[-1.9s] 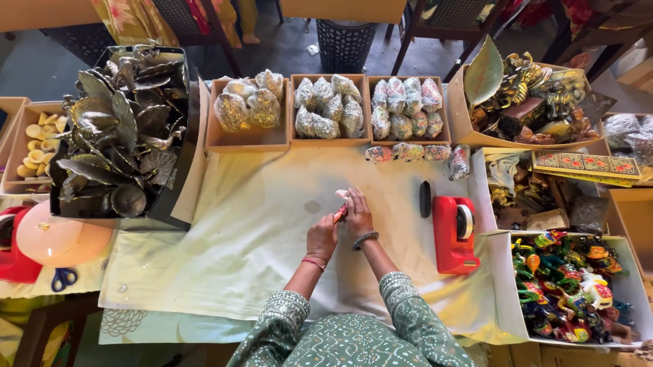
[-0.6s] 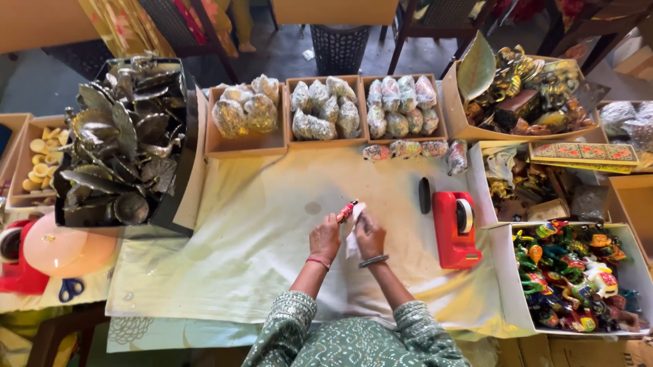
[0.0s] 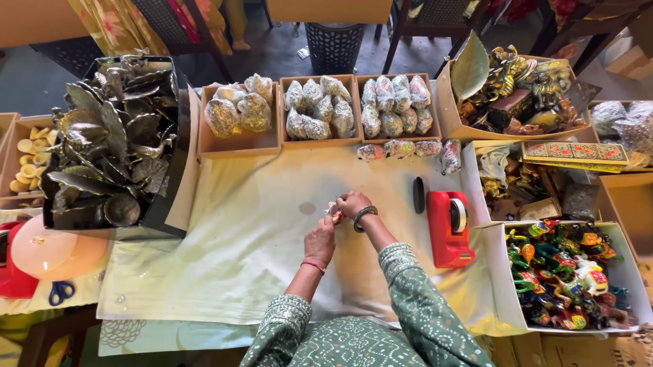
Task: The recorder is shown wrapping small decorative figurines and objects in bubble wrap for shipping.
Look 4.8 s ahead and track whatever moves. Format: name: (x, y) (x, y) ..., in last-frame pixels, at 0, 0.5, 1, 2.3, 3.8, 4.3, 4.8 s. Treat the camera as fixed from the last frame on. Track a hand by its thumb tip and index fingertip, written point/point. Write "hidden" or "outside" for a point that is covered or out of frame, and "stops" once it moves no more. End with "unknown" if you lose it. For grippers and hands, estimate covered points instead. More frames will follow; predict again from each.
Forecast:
small white wiping cloth: (333, 207) (339, 202) (351, 223) (342, 232) (327, 210) (341, 196) (352, 215)
right hand: (337, 200)/(338, 203) (350, 206)/(351, 194) (356, 228)/(355, 218) (343, 229)/(343, 225) (332, 200)/(337, 204) (348, 200)/(350, 208) (348, 227)/(352, 222)

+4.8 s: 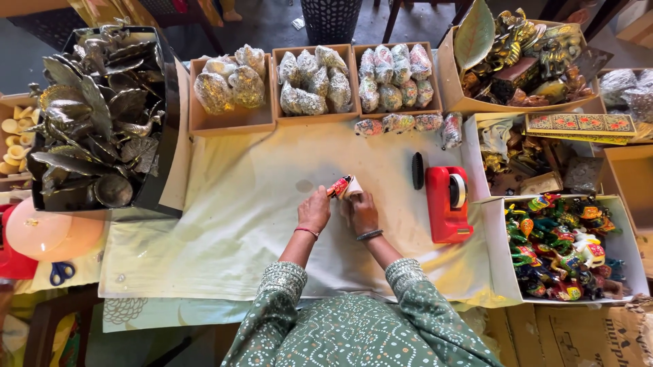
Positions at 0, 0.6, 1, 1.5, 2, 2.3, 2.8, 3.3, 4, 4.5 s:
red and black painted animal figurine: (338, 188) (338, 188) (334, 191) (325, 186) (331, 184) (327, 190) (327, 191) (319, 187) (321, 196) (324, 196)
small white wiping cloth: (352, 190) (331, 187) (329, 186) (330, 182) (334, 197) (339, 199) (349, 190) (326, 179) (332, 209) (336, 209)
left hand: (328, 197)/(322, 196) (326, 198)/(324, 195) (327, 199)/(325, 192) (328, 203)/(307, 187) (321, 193)/(330, 190) (326, 195)/(332, 193) (330, 197)/(332, 192) (322, 193)/(321, 185) stops
right hand: (348, 201)/(353, 196) (347, 191)/(343, 179) (333, 196)/(332, 185) (327, 194)/(337, 187) (333, 192)/(350, 183) (330, 206)/(338, 206) (345, 195)/(350, 193) (327, 182)/(327, 174) (333, 197)/(327, 189) (343, 202)/(334, 193)

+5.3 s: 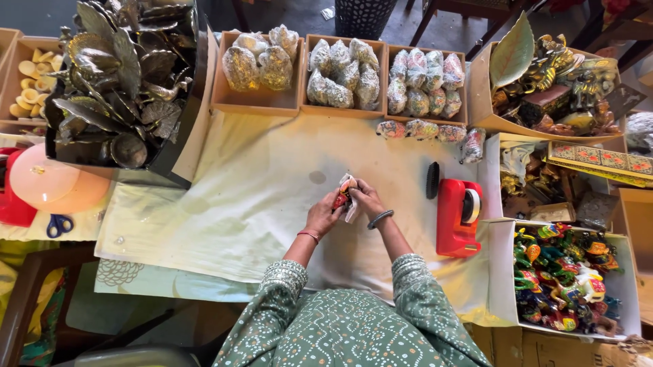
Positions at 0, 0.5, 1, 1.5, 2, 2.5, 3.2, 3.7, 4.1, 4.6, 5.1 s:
small white wiping cloth: (350, 202) (355, 205) (347, 192) (353, 223) (351, 216) (355, 227) (364, 198) (332, 187) (352, 176) (327, 195) (330, 206)
left hand: (343, 208)/(340, 187) (345, 208)/(345, 188) (345, 207)/(341, 194) (347, 211)/(344, 190) (345, 211)/(343, 189) (344, 204)/(341, 182) (343, 204)/(335, 182) (337, 205)/(336, 191) stops
right hand: (351, 189)/(347, 181) (358, 199)/(360, 192) (349, 205)/(349, 189) (359, 205)/(355, 194) (352, 217)/(356, 195) (359, 214)/(357, 200) (375, 182)/(376, 169) (339, 187)/(337, 177) (330, 188)/(335, 188) (330, 212)/(323, 196) (338, 217)/(328, 206)

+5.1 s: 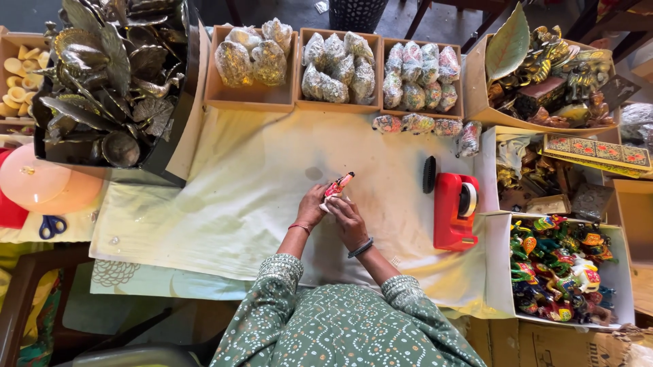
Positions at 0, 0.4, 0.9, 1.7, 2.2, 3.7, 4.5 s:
small white wiping cloth: (329, 203) (325, 185) (326, 200) (335, 198) (344, 207) (347, 189) (358, 201)
right hand: (337, 213)/(326, 203) (331, 198)/(328, 182) (334, 210)/(324, 196) (328, 200)/(331, 189) (340, 198)/(336, 193) (354, 207)/(343, 187) (349, 210)/(356, 193)

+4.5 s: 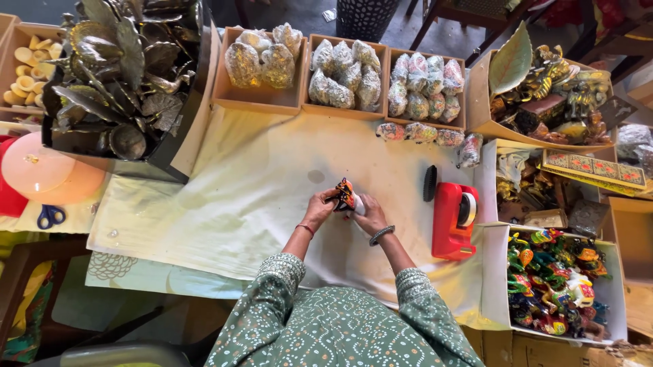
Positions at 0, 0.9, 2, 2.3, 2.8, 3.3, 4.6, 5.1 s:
red and black painted animal figurine: (344, 196) (332, 199) (327, 197) (330, 200) (329, 199) (328, 198) (329, 194) (351, 196)
small white wiping cloth: (358, 205) (370, 197) (331, 207) (348, 198) (351, 206) (340, 204) (343, 199) (356, 224)
right hand: (348, 214)/(356, 197) (361, 203)/(371, 193) (345, 219)/(337, 210) (362, 204)/(355, 194) (356, 201)/(354, 192) (343, 201)/(337, 199) (347, 212)/(345, 198) (351, 210)/(358, 198)

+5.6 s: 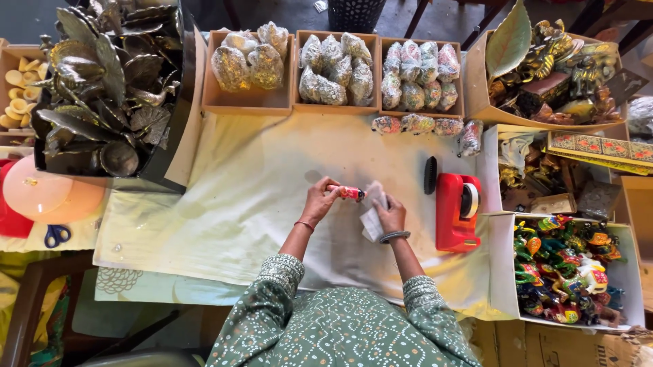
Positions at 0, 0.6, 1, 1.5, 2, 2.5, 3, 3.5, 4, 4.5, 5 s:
red and black painted animal figurine: (349, 193) (347, 185) (339, 187) (338, 189) (344, 189) (340, 202) (336, 214) (332, 225) (334, 222) (332, 194) (332, 194)
small white wiping cloth: (373, 211) (355, 211) (356, 176) (345, 188) (358, 190) (330, 191) (332, 185) (337, 199) (342, 193) (333, 205) (342, 199)
left hand: (344, 188)/(339, 188) (342, 185)/(336, 183) (341, 192)/(335, 186) (341, 195)/(332, 187) (341, 194)/(331, 186) (335, 203)/(318, 164) (331, 208)/(322, 184) (320, 201)/(329, 209) (323, 200)/(333, 218) (324, 194)/(336, 198) (330, 194)/(320, 180)
right hand: (373, 200)/(379, 195) (361, 208)/(360, 190) (362, 196)/(361, 177) (349, 195)/(342, 185) (353, 194)/(362, 177) (332, 196)/(330, 181) (328, 184)/(336, 175) (331, 201)/(334, 194) (344, 179)/(345, 184) (325, 208)/(333, 191) (339, 208)/(343, 190)

